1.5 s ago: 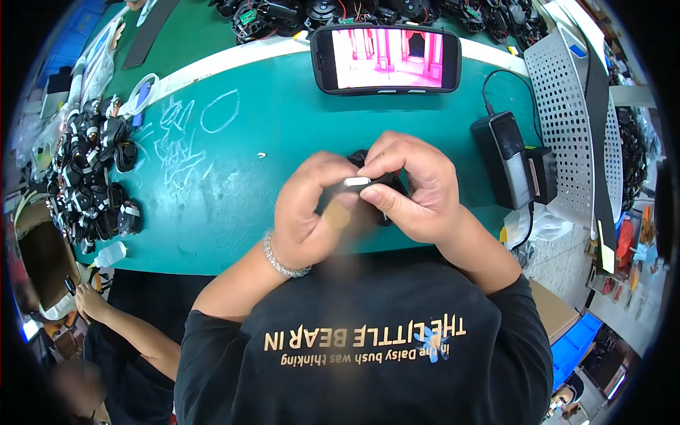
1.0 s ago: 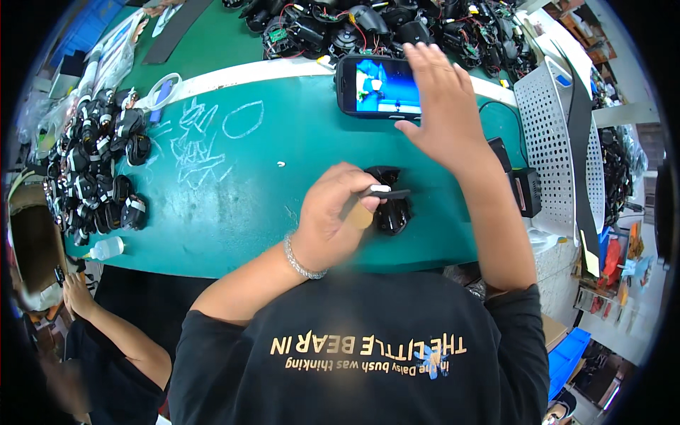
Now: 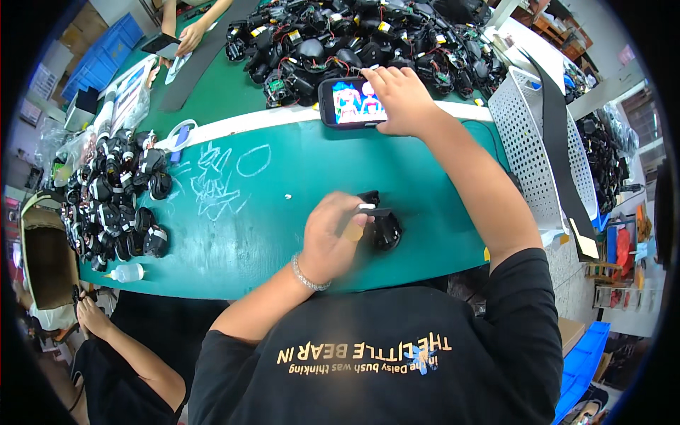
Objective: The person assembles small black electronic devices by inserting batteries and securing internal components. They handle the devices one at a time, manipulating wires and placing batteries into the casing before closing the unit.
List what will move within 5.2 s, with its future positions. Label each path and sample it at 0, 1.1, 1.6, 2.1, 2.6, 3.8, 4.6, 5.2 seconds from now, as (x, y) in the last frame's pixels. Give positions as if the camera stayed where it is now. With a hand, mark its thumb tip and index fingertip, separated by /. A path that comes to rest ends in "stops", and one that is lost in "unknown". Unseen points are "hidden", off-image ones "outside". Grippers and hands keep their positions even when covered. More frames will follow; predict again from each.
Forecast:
small silver battery with yellow tape: (367, 206) (351, 194) (347, 197) (347, 208) (340, 203) (348, 213) (377, 202) hidden
small black foam strip: (368, 211) (355, 199) (356, 203) (357, 212) (348, 213) (355, 217) (375, 210) (379, 190)
left hand: (362, 214)/(363, 208) (350, 205)/(354, 195) (346, 206)/(351, 194) (348, 214)/(352, 202) (342, 208)/(338, 197) (342, 214)/(354, 213) (368, 205)/(367, 213) (372, 189)/(375, 196)
right hand: (384, 117)/(369, 69) (366, 200)/(367, 195) (365, 206)/(368, 199) (363, 215)/(368, 204) (355, 231)/(363, 220) (359, 219)/(368, 213) (382, 208)/(386, 204) (380, 189)/(384, 184)

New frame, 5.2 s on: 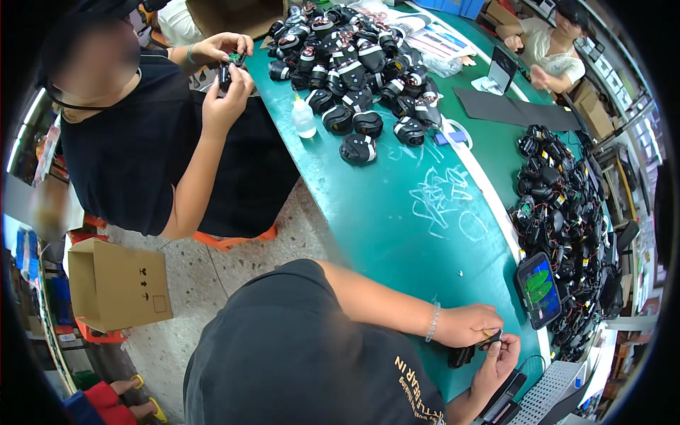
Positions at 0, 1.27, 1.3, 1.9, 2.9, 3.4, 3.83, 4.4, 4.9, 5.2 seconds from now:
black electronic device with open casing: (461, 355) (461, 355) (461, 355) (461, 355) (461, 355) (461, 355) (461, 355) (461, 355) (459, 333) (469, 328)
small silver battery with yellow tape: hidden hidden hidden hidden hidden hidden (486, 329) (484, 334) (509, 331) (509, 331)
small black foam strip: (494, 338) (507, 328) (507, 329) (506, 329) (501, 328) (492, 328) (483, 329) (482, 334) (508, 336) (509, 335)
left hand: (495, 334)/(488, 336) (507, 319)/(497, 327) (506, 319)/(497, 328) (505, 319)/(496, 328) (500, 321)/(492, 329) (494, 323)/(491, 328) (477, 333)/(493, 326) (471, 336)/(492, 328) (466, 322)/(485, 306) (477, 316)/(487, 302)
right hand: (497, 339)/(498, 338) (510, 328)/(515, 319) (509, 328)/(515, 319) (508, 329)/(513, 318) (503, 327)/(506, 316) (490, 335)/(496, 327) (484, 331)/(497, 326) (482, 338)/(495, 333) (502, 342)/(509, 333) (504, 337)/(513, 330)

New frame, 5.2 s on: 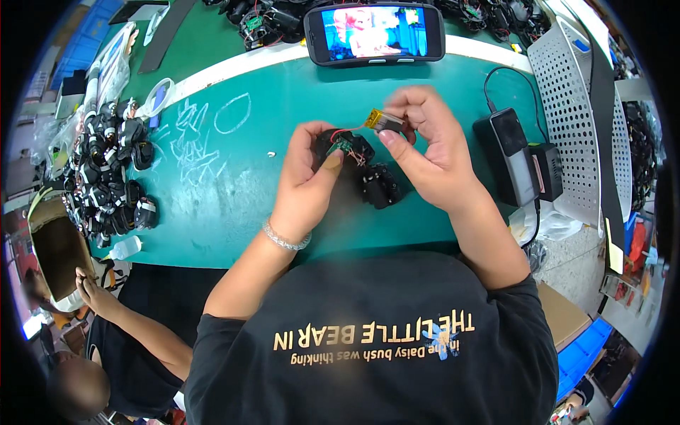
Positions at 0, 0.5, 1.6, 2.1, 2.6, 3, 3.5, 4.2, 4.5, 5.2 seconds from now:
black electronic device with open casing: (359, 167) (359, 139) (364, 148) (366, 155) (366, 157) stops
small silver battery with yellow tape: (384, 122) (389, 140) (380, 132) (372, 136) (370, 138) (362, 140) stops
small black foam strip: (391, 125) hidden (387, 134) (383, 137) hidden hidden hidden hidden hidden hidden
left hand: (342, 153)/(334, 127) (348, 140)/(333, 129) (358, 160)/(361, 118) (356, 167)/(367, 123) (357, 167)/(366, 119) (356, 168)/(363, 124) (355, 170)/(362, 133) (361, 166)/(365, 129) (360, 165)/(366, 135) (362, 164)/(367, 136)
right hand: (387, 136)/(387, 114) (383, 147)/(376, 134) (377, 141)/(383, 130) (375, 143)/(379, 135) (372, 146)/(377, 134) (368, 146)/(374, 140) (364, 149)/(372, 145) (366, 144)/(369, 140) (372, 150)/(367, 144) (376, 152)/(366, 146)

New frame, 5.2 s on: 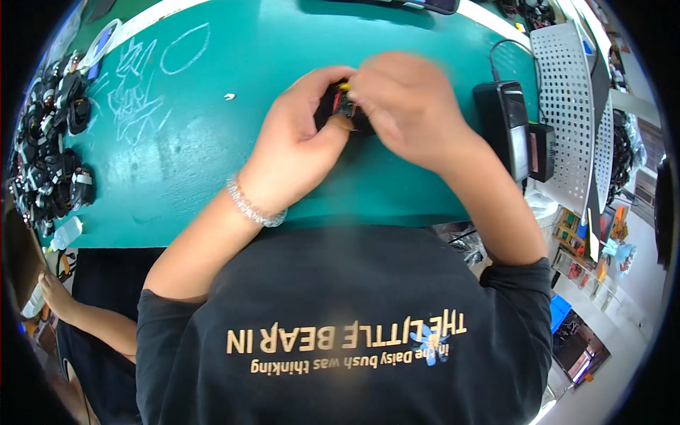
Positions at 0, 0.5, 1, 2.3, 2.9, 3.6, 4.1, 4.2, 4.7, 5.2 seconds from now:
black electronic device with open casing: (342, 108) (356, 102) (364, 93) (368, 118) (345, 136) (353, 123) (360, 141) (353, 146) (348, 128) (355, 129)
small silver battery with yellow tape: (345, 86) (355, 85) (364, 83) (343, 115) (335, 126) (352, 119) (354, 137) (349, 139) (348, 116) (344, 135)
small black foam strip: hidden hidden hidden (354, 113) (340, 118) (362, 108) (367, 126) (363, 128) (358, 107) (352, 126)
left hand: (344, 112)/(354, 80) (350, 106)/(357, 71) (356, 99)/(360, 63) (342, 131)/(334, 93) (337, 131)/(310, 113) (363, 135)/(360, 102) (362, 151)/(363, 115) (360, 151)/(362, 116) (345, 130)/(335, 89) (358, 153)/(345, 93)
right hand: (363, 100)/(354, 91) (366, 92)/(367, 83) (372, 93)/(374, 64) (343, 141)/(367, 107) (329, 146)/(338, 127) (363, 124)/(360, 101) (361, 138)/(362, 118) (361, 143)/(361, 123) (355, 123)/(363, 94) (349, 157)/(355, 104)

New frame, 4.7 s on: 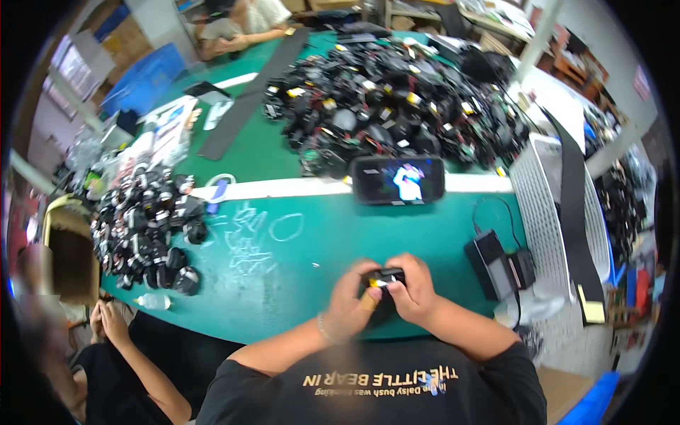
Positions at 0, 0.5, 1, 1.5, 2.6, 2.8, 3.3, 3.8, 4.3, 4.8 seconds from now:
black electronic device with open casing: (381, 287) (383, 287) (383, 286) (376, 267) (382, 261) (381, 261) (379, 263) (361, 248) (358, 259) (356, 269)
small silver battery with yellow tape: (381, 280) (378, 291) (377, 288) (361, 258) hidden hidden hidden hidden hidden hidden
left hand: (380, 288)/(375, 266) (385, 298)/(379, 270) (382, 297)/(379, 269) (353, 258)/(361, 250) (367, 248)/(370, 244) (364, 247)/(367, 242) (365, 250)/(368, 247) (327, 238)/(338, 234) (324, 238)/(343, 231) (334, 238)/(352, 238)
right hand: (384, 284)/(389, 268) (379, 300)/(384, 275) (378, 295)/(384, 276) (371, 288)/(385, 243) (375, 281)/(383, 236) (375, 282)/(383, 236) (370, 287)/(381, 238) (377, 281)/(390, 226) (381, 295)/(377, 244) (379, 302)/(375, 251)

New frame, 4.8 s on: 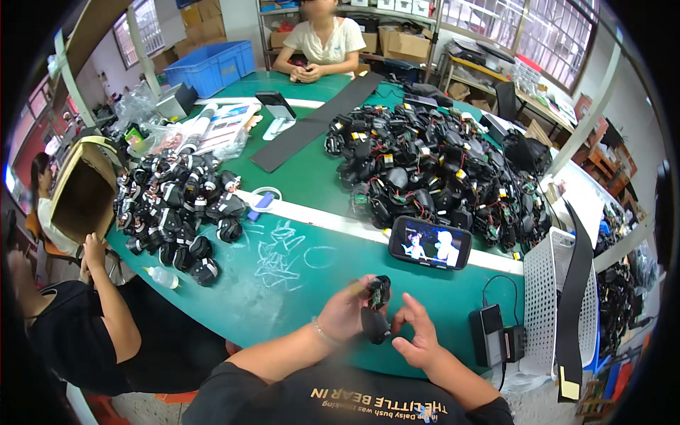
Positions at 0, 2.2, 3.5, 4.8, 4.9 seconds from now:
right hand: (386, 343)/(397, 298) (386, 332)/(396, 293) (387, 327)/(403, 285) (387, 322)/(406, 279) (386, 322)/(406, 279)

